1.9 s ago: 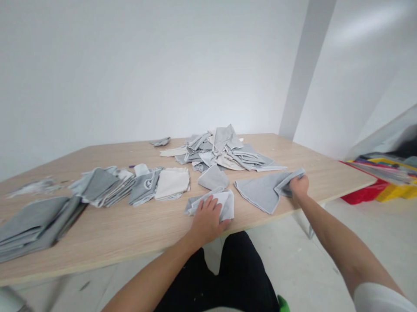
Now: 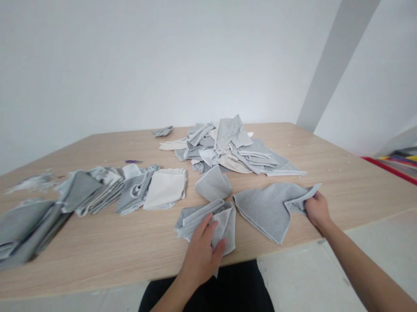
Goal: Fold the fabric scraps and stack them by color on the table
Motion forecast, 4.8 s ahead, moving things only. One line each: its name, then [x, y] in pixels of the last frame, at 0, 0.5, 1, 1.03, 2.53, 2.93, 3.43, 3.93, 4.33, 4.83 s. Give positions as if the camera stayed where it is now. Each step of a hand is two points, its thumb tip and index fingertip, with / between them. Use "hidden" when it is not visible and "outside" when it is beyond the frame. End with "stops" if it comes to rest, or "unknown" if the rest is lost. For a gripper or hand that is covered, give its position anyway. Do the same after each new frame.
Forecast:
light grey fabric scrap: [272, 206] [273, 207] [273, 206] [273, 207] [273, 215] stops
creased grey fabric scrap with white edging: [208, 224] [209, 224] [209, 223] [209, 223] [206, 227] [206, 229] [207, 227] [211, 232] [214, 233] [211, 227]
left hand: [220, 241]/[218, 224] [220, 241]/[218, 223] [221, 240]/[218, 222] [221, 240]/[217, 222] [213, 259]/[219, 254] [217, 242]/[209, 246] [230, 264]/[235, 260] [202, 240]/[204, 227] [198, 225]/[197, 213] [187, 205]/[190, 207]

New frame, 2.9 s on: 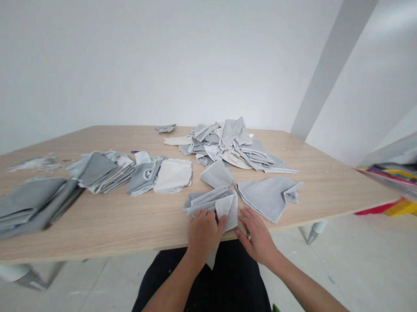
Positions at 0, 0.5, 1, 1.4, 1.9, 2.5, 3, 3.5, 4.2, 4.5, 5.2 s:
creased grey fabric scrap with white edging: [212, 208] [212, 209] [215, 221] [219, 222] [220, 218] hidden [212, 226] [210, 225] [217, 217] [217, 211] [218, 209]
left hand: [223, 215]/[216, 220] [235, 231]/[239, 228] [211, 213]/[212, 203] [206, 203]/[204, 195] [201, 181]/[202, 184] [205, 185]/[206, 189] [206, 210]/[204, 207] [205, 207]/[193, 212] [200, 194]/[197, 202] [198, 183]/[198, 189] [196, 186]/[192, 188]
right hand: [241, 234]/[238, 221] [244, 228]/[243, 213] [223, 240]/[222, 222] [219, 243]/[218, 226] [220, 240]/[218, 225] [226, 214]/[224, 193] [229, 206]/[228, 208] [229, 207]/[231, 211] [243, 198]/[245, 202] [246, 199]/[248, 204] [246, 198]/[248, 203]

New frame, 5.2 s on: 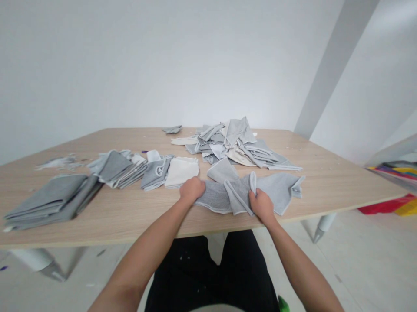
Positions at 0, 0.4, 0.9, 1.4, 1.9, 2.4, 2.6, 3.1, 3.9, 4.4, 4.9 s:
light grey fabric scrap: [277, 190] [277, 190] [277, 190] [277, 190] [277, 190] [277, 188] [281, 187] [291, 187] [278, 197] [280, 187] [277, 205]
creased grey fabric scrap with white edging: [227, 196] [231, 189] [226, 185] [218, 192] [217, 192] [202, 190] stops
left hand: [204, 182]/[199, 184] [215, 176]/[217, 177] [222, 180]/[218, 173] [207, 184]/[200, 172] [232, 194]/[235, 194] [275, 212]/[273, 201] [275, 207]/[274, 207] [266, 188]/[269, 184] [262, 166]/[267, 163] [231, 155]/[232, 162] [230, 161]/[228, 170]
right hand: [251, 192]/[253, 198] [248, 186]/[248, 193] [234, 180]/[230, 178] [234, 190]/[234, 191] [283, 196]/[282, 192] [286, 194]/[289, 194] [288, 197]/[288, 199] [297, 197]/[300, 187] [279, 199]/[277, 192] [303, 189]/[299, 188] [303, 180]/[301, 185]

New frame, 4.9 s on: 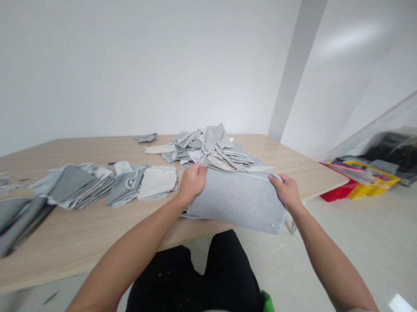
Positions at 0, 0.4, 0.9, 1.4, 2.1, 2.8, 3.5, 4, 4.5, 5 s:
light grey fabric scrap: [237, 199] [234, 200] [231, 202] [233, 207] [234, 207] [234, 203] stops
left hand: [205, 167]/[204, 175] [209, 173]/[208, 183] [205, 181]/[204, 187] [212, 192]/[211, 188] [211, 189]/[209, 189] [207, 185]/[204, 186] [199, 186]/[192, 195] [200, 210]/[191, 206] [201, 211]/[196, 211] [203, 208]/[203, 217]
right hand: [270, 178]/[270, 182] [265, 190]/[265, 191] [265, 188]/[267, 197] [265, 196]/[264, 197] [264, 198]/[264, 199] [261, 188]/[262, 191] [263, 191]/[267, 195] [220, 217]/[224, 204] [217, 221]/[223, 207] [219, 223]/[223, 209]

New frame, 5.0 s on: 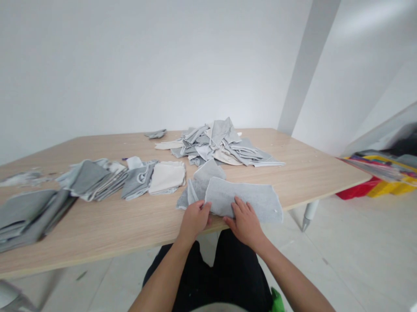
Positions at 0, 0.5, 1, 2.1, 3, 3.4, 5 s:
light grey fabric scrap: [241, 199] [256, 197] [259, 196] [259, 198] [254, 207] [245, 205] [242, 208]
left hand: [210, 203]/[211, 212] [245, 191]/[245, 192] [264, 213]/[266, 198] [260, 213]/[262, 213] [236, 194]/[235, 193] unknown

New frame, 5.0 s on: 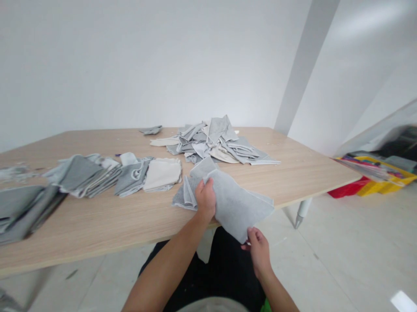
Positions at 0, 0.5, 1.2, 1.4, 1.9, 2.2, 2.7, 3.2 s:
light grey fabric scrap: [238, 205] [236, 205] [251, 211] [251, 210] [250, 215] [250, 217] [248, 225] [244, 225]
left hand: [212, 179]/[214, 181] [211, 178]/[213, 179] [251, 231]/[265, 229] [250, 241]/[266, 242] [251, 243]/[268, 239] [252, 259]/[263, 256] [233, 209]/[233, 203] [235, 221]/[236, 218]
right hand: [250, 229]/[248, 233] [242, 245]/[241, 240] [266, 223]/[256, 220] [265, 221]/[255, 218] [258, 222]/[253, 217] [264, 222]/[256, 216] [260, 227]/[258, 221] [257, 229]/[255, 223]

